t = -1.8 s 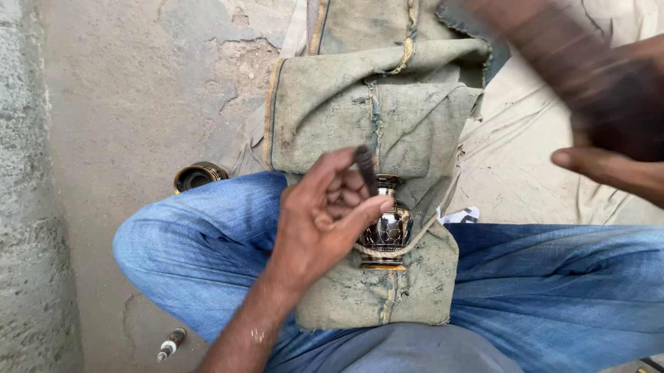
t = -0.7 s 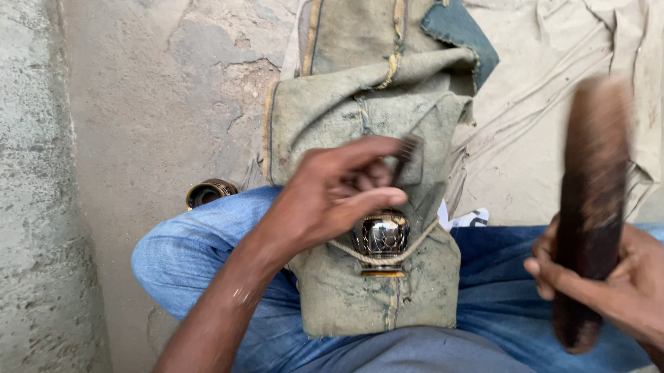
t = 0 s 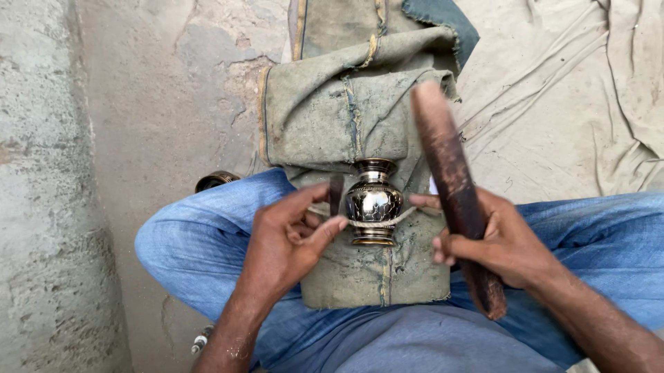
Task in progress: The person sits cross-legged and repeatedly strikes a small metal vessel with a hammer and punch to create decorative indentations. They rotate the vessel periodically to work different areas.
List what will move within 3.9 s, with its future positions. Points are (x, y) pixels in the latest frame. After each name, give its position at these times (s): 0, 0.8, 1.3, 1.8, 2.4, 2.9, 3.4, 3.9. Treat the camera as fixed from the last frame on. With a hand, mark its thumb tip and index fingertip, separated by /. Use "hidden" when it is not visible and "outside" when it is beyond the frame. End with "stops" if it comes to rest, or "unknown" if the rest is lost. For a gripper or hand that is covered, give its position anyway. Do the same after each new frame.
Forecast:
wooden mallet stick: (459, 197) (470, 70) (468, 67) (518, 103) (539, 111) (519, 171) (522, 180) (555, 205)
dark metal punch: (335, 197) (356, 155) (377, 154) (395, 155) (404, 159) (411, 170) (421, 177) (427, 188)
left hand: (344, 226)/(337, 191) (378, 175)/(359, 151) (389, 181)/(374, 151) (401, 187)/(391, 148) (402, 194)/(398, 152) (407, 200)/(407, 158) (412, 204)/(419, 165) (415, 216)/(430, 179)
right hand: (443, 237)/(432, 191) (516, 79)/(488, 43) (529, 130)/(484, 89) (539, 158)/(527, 138) (547, 196)/(547, 171) (542, 204)/(542, 169) (541, 228)/(542, 183) (531, 263)/(540, 220)

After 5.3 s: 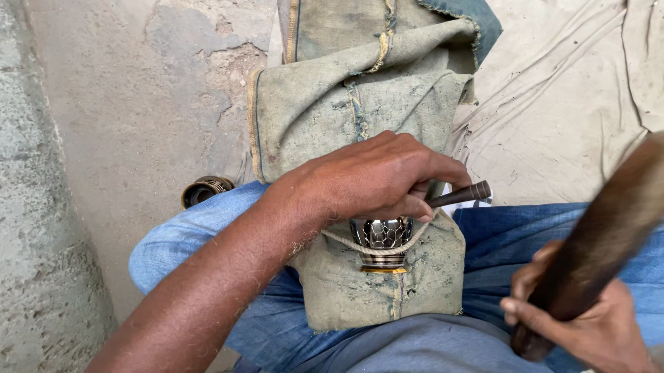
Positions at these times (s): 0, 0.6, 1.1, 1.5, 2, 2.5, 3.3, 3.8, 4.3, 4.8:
wooden mallet stick: (597, 243) (530, 276) (437, 210) (457, 210) (490, 197) (583, 154) (578, 201) (584, 186) (552, 180) (557, 164)
dark metal punch: (459, 196) (460, 225) (368, 256) (350, 240) (362, 203) (431, 160) (454, 176) (446, 175) (432, 171) (422, 176)
engraved metal vase: (383, 232) (383, 232) (385, 221) (386, 225) (399, 236) stops
left hand: (425, 224)/(463, 188) (438, 223)/(485, 209) (362, 282)/(364, 244) (357, 268)/(356, 234) (377, 232)/(373, 199) (424, 196)/(430, 147) (436, 208)/(454, 165) (436, 208)/(446, 169) (424, 207)/(429, 165) (418, 212)/(420, 169)
right hand: (516, 303)/(533, 260) (518, 318)/(539, 297) (435, 263)/(419, 204) (445, 272)/(434, 209) (461, 248)/(466, 194) (542, 229)/(558, 182) (557, 260)/(563, 190) (562, 251)/(567, 194) (574, 227)/(567, 163) (545, 190)/(526, 119)

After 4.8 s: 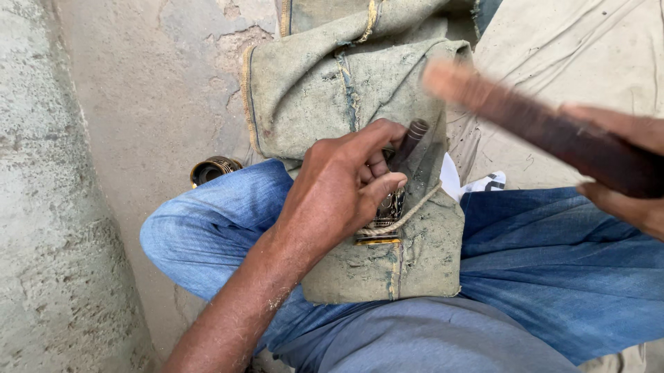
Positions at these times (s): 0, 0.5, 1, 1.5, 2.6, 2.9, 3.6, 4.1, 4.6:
wooden mallet stick: (550, 133) (538, 90) (538, 77) (503, 131) (615, 128) (563, 186) (576, 223) (570, 214) (431, 198)
dark metal punch: (407, 146) (388, 148) (375, 158) (369, 171) (352, 126) (402, 141) (426, 148) (429, 158) (348, 220)
engraved metal vase: (385, 207) (385, 207) (385, 207) (385, 207) (385, 207) (385, 207) (385, 207) (385, 207) (373, 199)
left hand: (403, 183)/(405, 138) (395, 184)/(383, 141) (388, 189)/(369, 148) (386, 191)/(365, 158) (366, 161)/(358, 127) (394, 183)/(398, 132) (408, 192)/(426, 148) (399, 195)/(420, 153) (353, 249)/(345, 207)
right hand: (538, 161)/(518, 86) (559, 152)/(535, 89) (557, 136)/(526, 83) (561, 131)/(521, 78) (554, 191)/(566, 156) (528, 231)/(539, 183) (537, 281)/(547, 230) (506, 273)/(524, 233) (420, 250)/(410, 182)

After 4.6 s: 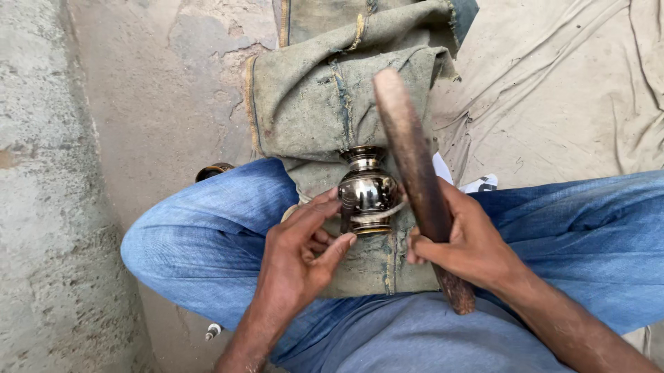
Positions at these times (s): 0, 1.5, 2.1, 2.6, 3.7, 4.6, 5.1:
wooden mallet stick: (423, 192) (503, 322) (503, 322) (503, 322) (480, 268) (514, 180) (547, 140)
dark metal punch: (345, 216) (339, 202) (375, 300) (353, 237) (368, 184) (386, 181) (386, 177)
engraved metal vase: (368, 193) (366, 195) (366, 210) stops
rope loop: (371, 217) (371, 217) (326, 245) (375, 215) (398, 212) stops
left hand: (351, 243)/(342, 204) (374, 223)/(338, 193) (369, 275)/(375, 256) (351, 233)/(353, 210) (379, 213)/(372, 181) (394, 196)/(383, 160) (394, 194)/(381, 155)
right hand: (415, 244)/(404, 180) (388, 200)/(407, 153) (393, 200)/(347, 187) (415, 177)/(391, 153) (477, 300)/(491, 270) (552, 216)/(526, 136) (564, 206)/(537, 142)

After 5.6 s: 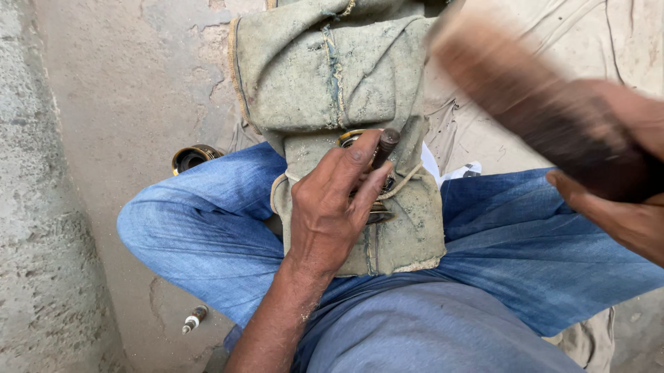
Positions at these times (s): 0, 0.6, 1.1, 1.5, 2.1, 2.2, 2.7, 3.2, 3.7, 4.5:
wooden mallet stick: (550, 119) (540, 128) (499, 158) (628, 95) (543, 100) (610, 64) (541, 136) (485, 114) (482, 85) (483, 124)
dark metal punch: (383, 151) (388, 151) (397, 161) (352, 148) (374, 146) (374, 146) (379, 155) (343, 149) (352, 147) (348, 157)
left hand: (389, 170)/(379, 125) (389, 171)/(383, 129) (388, 178)/(385, 138) (373, 166)/(351, 135) (383, 170)/(368, 130) (383, 170)/(368, 130) (384, 172)/(374, 134) (365, 170)/(343, 137) (369, 170)/(346, 134) (365, 174)/(346, 144)
right hand: (564, 190)/(537, 122) (562, 183)/(541, 116) (524, 195)/(521, 138) (532, 175)/(545, 110) (581, 143)/(585, 110) (586, 145)/(591, 119) (577, 163)/(584, 122) (534, 166)/(514, 102) (555, 128)/(534, 68) (545, 152)/(515, 95)

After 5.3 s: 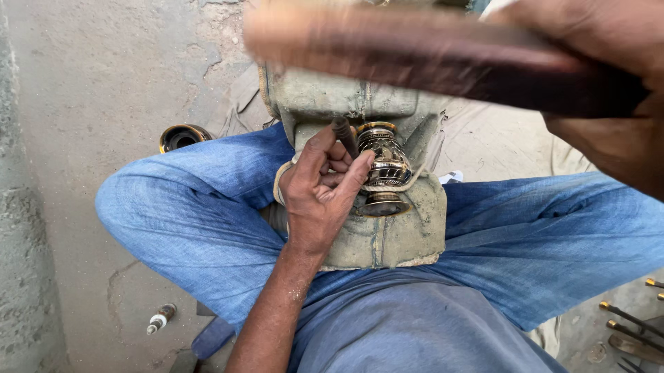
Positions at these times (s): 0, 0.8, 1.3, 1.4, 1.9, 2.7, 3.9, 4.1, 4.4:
wooden mallet stick: (456, 60) (464, 109) (431, 149) (413, 155) (567, 159) (501, 174) (546, 111) (504, 147) (543, 131)
dark metal punch: (347, 139) (348, 156) (405, 215) (407, 220) (416, 152) (433, 149) (411, 143) (414, 147) (418, 146)
left hand: (368, 158)/(347, 129) (366, 173)/(346, 146) (368, 225)/(386, 195) (367, 228)/(389, 198) (414, 178)/(411, 139) (421, 173)/(433, 133) (408, 166)/(407, 127) (408, 169)/(411, 128) (410, 167)/(416, 129)
right hand: (512, 95)/(485, 35) (527, 136)/(512, 84) (419, 201)/(407, 160) (414, 208)/(396, 168) (507, 235)/(528, 184) (521, 226)/(533, 212) (531, 169)/(546, 172) (542, 165)/(554, 166) (550, 173)/(558, 168)

